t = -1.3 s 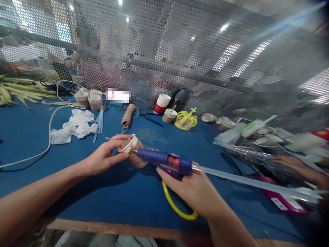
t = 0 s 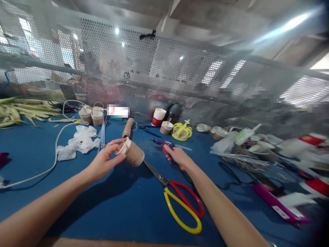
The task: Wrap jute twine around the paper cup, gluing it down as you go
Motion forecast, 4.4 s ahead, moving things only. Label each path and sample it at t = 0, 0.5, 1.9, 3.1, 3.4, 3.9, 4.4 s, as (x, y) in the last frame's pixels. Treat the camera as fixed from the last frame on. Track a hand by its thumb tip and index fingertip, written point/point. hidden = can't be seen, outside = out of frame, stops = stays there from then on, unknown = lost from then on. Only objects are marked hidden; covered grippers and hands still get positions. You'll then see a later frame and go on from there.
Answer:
twine-wrapped paper cup: (132, 152) (138, 160) (142, 179) (142, 175) stops
blue hot glue gun: (166, 146) (162, 147) (163, 153) stops
left hand: (124, 154)/(121, 159) (131, 160)/(127, 163) (133, 177)/(128, 181) (134, 176)/(136, 174) (134, 174)/(132, 176) stops
right hand: (162, 144)/(166, 154) (154, 142)/(157, 145) (142, 156)/(145, 160) (146, 153)/(147, 160) stops

